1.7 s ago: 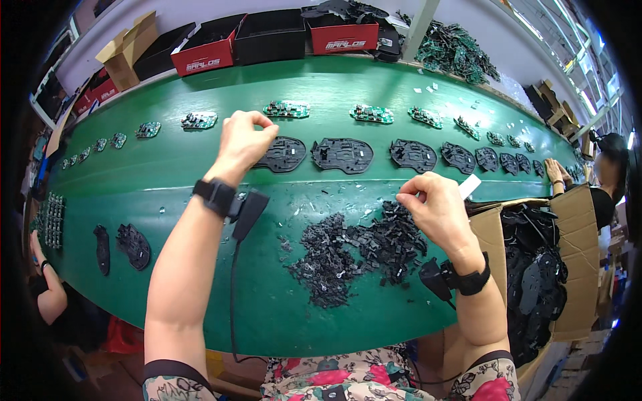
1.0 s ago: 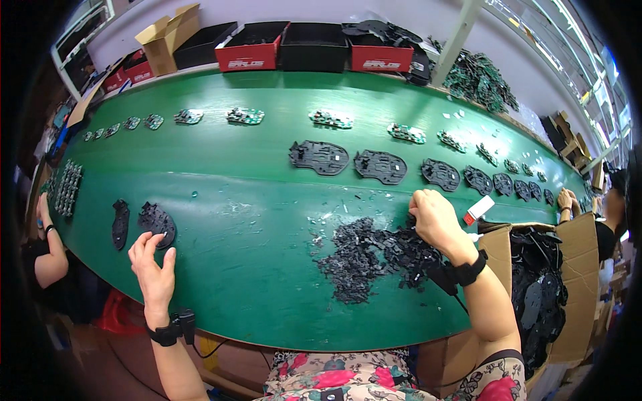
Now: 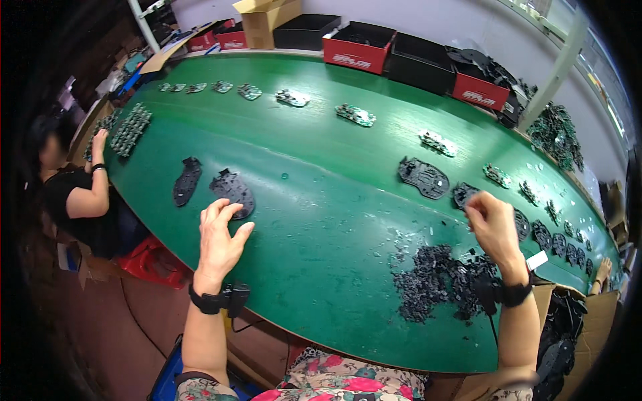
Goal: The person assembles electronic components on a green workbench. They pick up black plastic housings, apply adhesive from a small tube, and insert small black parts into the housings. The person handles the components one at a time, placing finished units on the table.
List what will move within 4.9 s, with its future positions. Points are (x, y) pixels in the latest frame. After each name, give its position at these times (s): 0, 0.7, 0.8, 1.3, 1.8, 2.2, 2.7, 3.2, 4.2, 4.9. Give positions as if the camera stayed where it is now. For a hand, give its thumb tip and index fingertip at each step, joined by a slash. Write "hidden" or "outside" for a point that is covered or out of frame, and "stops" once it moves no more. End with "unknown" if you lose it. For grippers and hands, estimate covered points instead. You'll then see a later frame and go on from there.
black plastic mouse housing: (232, 192) (312, 218) (308, 220) (328, 205) (383, 159) (446, 179) stops
left hand: (247, 226)/(238, 209) (295, 235)/(294, 214) (285, 229)/(284, 203) (293, 222)/(296, 195) (354, 163)/(355, 146) (355, 167)/(357, 151) (394, 249)/(401, 246) (396, 242)/(398, 240) (410, 249)/(412, 246) (429, 244)/(422, 234)
right hand: (471, 209)/(470, 207) (436, 173)/(439, 174) (436, 173)/(439, 173) (446, 171)/(448, 171) (475, 234)/(477, 231) (453, 246)/(454, 242) (438, 251)/(440, 249) (426, 253)/(428, 252) (454, 263)/(455, 261) (436, 247)/(425, 252)

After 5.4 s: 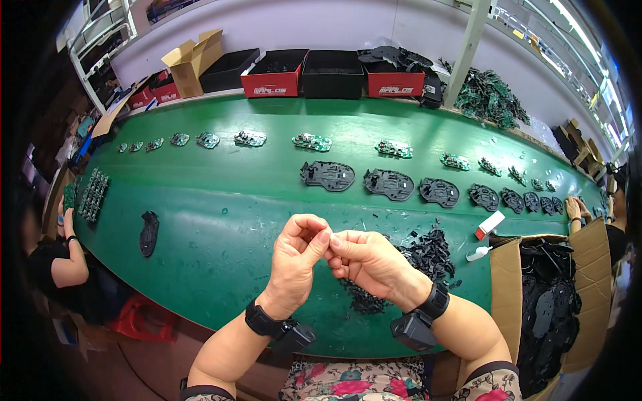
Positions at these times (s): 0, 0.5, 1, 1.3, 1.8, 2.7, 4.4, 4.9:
black plastic mouse housing: (148, 234) (148, 234) (148, 234) (148, 234) (148, 234) (148, 234) (262, 238) (269, 220)
left hand: (327, 235)/(323, 228) (334, 225)/(335, 221) (334, 162)/(329, 162) (340, 169)/(334, 168) (344, 171)/(338, 170) (332, 156)/(326, 156) (253, 260)/(256, 230) (254, 241)/(252, 217)
right hand: (334, 237)/(327, 247) (338, 227)/(339, 232) (362, 170)/(361, 176) (365, 171)/(365, 177) (366, 169)/(364, 176) (402, 214)/(403, 213) (355, 166)/(356, 167) (358, 171)/(362, 169)

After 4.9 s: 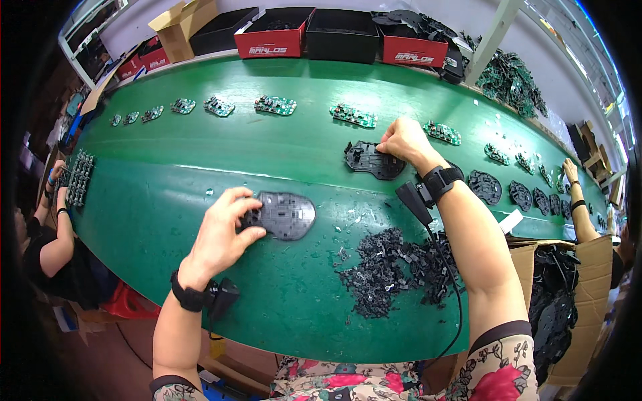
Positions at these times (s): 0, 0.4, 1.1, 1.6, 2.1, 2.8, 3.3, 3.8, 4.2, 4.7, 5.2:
black plastic mouse housing: (281, 216) (308, 153) (323, 150) stops
left hand: (259, 234)/(257, 205) (287, 165)/(288, 143) (273, 247)/(271, 231) (303, 258)/(304, 241) (327, 235)/(331, 225) (309, 140)/(307, 135) (325, 142)/(323, 140) (326, 142)/(322, 139) (324, 138)/(324, 135) (259, 176)/(257, 176) (216, 244)/(215, 243)
right hand: (381, 149)/(385, 146) (389, 149)/(391, 145) (339, 248)/(341, 244) (342, 246)/(337, 238) (339, 237)/(332, 224) (356, 201)/(361, 181) (376, 217)/(381, 202) (389, 211)/(395, 197) (431, 206)/(435, 199) (439, 203)/(444, 201) (435, 208)/(441, 208)

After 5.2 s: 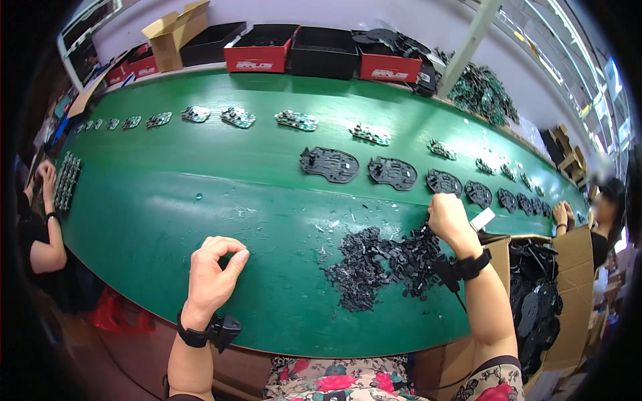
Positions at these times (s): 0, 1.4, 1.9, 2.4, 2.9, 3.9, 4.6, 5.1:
bunch of black plastic housings: hidden hidden hidden (533, 309) (533, 309) (528, 295) (534, 288) (533, 285)
left hand: (245, 254)/(242, 254) (254, 263)/(243, 261) (298, 267)/(302, 250) (506, 336)/(534, 290) (507, 316)/(546, 274) (500, 309)/(528, 263) (503, 323)/(534, 272) (511, 321)/(534, 270)
right hand: (430, 213)/(436, 213) (350, 158)/(350, 156) (562, 273)/(557, 265) (536, 337)/(541, 329) (529, 304)/(547, 294) (529, 307)/(526, 292) (533, 303)/(526, 287) (530, 297)/(522, 284)

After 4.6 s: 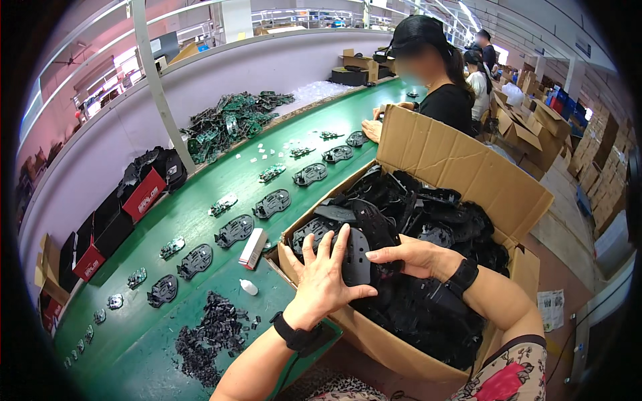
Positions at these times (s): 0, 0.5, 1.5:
bunch of black plastic housings: (351, 244) (352, 239) (362, 210)
left hand: (372, 294)/(344, 227) (384, 281)/(346, 223) (421, 265)/(364, 182)
right hand: (368, 256)/(355, 245) (363, 253)/(351, 245) (406, 254)/(373, 193)

